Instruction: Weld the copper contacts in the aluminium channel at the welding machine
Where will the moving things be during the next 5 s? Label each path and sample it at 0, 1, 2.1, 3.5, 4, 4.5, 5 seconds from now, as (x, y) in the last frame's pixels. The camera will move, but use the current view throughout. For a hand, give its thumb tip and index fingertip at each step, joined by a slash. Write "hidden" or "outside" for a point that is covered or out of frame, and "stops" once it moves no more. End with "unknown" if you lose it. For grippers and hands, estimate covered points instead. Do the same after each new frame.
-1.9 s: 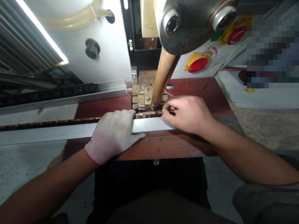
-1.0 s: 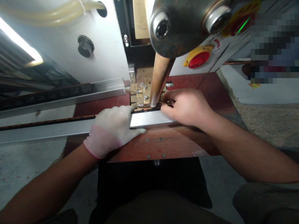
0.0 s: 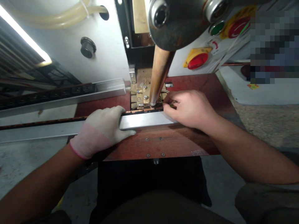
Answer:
aluminium channel with copper contacts: (77, 128) (87, 128) (81, 126) (91, 132) (92, 128) (93, 124) (84, 125)
thin brazing rod: hidden (209, 76) (204, 81) (205, 77) (204, 79) (205, 78) (206, 77)
left hand: (132, 129)/(122, 121) (144, 130)/(132, 119) (131, 128)/(122, 118) (147, 132)/(133, 120) (146, 130)/(133, 118) (143, 126)/(134, 113) (134, 127)/(123, 118)

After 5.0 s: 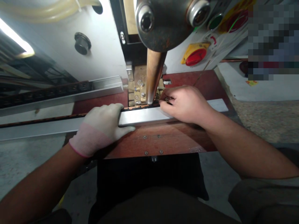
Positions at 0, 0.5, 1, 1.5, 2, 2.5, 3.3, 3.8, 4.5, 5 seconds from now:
aluminium channel with copper contacts: (80, 124) (90, 131) (89, 128) (92, 123) (123, 118) (123, 118) (135, 122) (135, 122) (136, 117) (134, 117)
thin brazing rod: (203, 73) (203, 72) (204, 73) (198, 77) (199, 77) (200, 76) (199, 77) (198, 76) stops
left hand: (132, 125)/(121, 117) (142, 129)/(128, 121) (144, 128)/(129, 119) (146, 124)/(132, 113) (133, 125)/(121, 115) (133, 126)/(121, 116) (148, 130)/(130, 118) (148, 130)/(131, 119) (147, 123)/(133, 114) (142, 124)/(131, 112)

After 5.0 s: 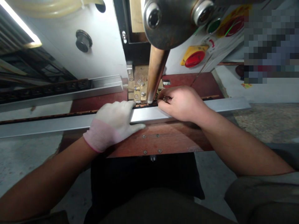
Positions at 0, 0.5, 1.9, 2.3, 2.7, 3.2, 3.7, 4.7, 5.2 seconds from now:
aluminium channel with copper contacts: (133, 116) (123, 117) (131, 119) (130, 116) (129, 115) (129, 116) (128, 116) (123, 117) (120, 116)
left hand: (141, 123)/(130, 111) (118, 126)/(109, 115) (130, 128)/(120, 114) (130, 125)/(120, 112) (130, 125)/(119, 111) (120, 126)/(112, 115) (120, 126)/(112, 115) (123, 128)/(112, 112) (123, 126)/(113, 111)
right hand: (159, 100)/(156, 101) (161, 100)/(159, 103) (163, 102)/(163, 105) (161, 99)/(159, 100) (162, 100)/(160, 100) (162, 100)/(160, 101) (163, 100)/(160, 101) (157, 102)/(155, 103) (159, 101)/(157, 101)

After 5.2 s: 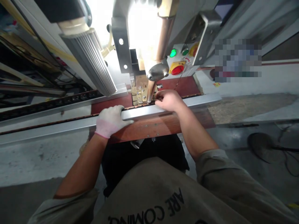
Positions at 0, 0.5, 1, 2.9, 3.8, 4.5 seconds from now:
aluminium channel with copper contacts: (128, 114) (127, 114) (128, 115) (123, 115) (121, 115) (120, 116)
left hand: (132, 121)/(122, 111) (132, 121)/(123, 111) (133, 121)/(123, 112) (82, 129)/(73, 122) (85, 131)/(71, 121) (84, 129)/(69, 121)
right hand: (156, 101)/(154, 101) (157, 100)/(156, 100) (155, 101)/(155, 102) (177, 92)/(176, 92) (178, 90)/(177, 91) (178, 89)/(177, 90)

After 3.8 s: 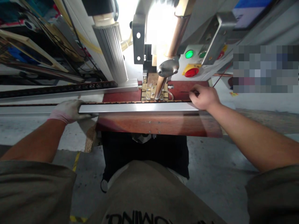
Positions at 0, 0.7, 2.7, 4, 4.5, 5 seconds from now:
aluminium channel with copper contacts: (128, 108) (128, 108) (127, 108) (142, 115) stops
thin brazing rod: (214, 86) (215, 86) (216, 84) (188, 93) (187, 96) (189, 93)
left hand: (94, 116)/(85, 106) (94, 114)/(83, 105) (94, 114)/(90, 105) (147, 118)/(140, 104) (145, 118)/(141, 107) (144, 118)/(141, 107)
right hand: (188, 93)/(188, 94) (188, 92)/(188, 93) (188, 92)/(187, 92) (160, 103)/(159, 105) (162, 105)/(161, 109) (163, 106)/(162, 109)

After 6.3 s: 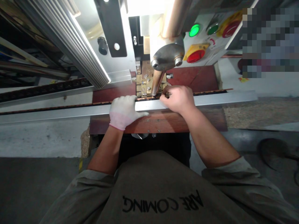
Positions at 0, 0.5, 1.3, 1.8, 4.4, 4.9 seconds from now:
left hand: (147, 112)/(135, 103) (147, 110)/(136, 102) (139, 112)/(129, 103) (141, 115)/(129, 103) unknown

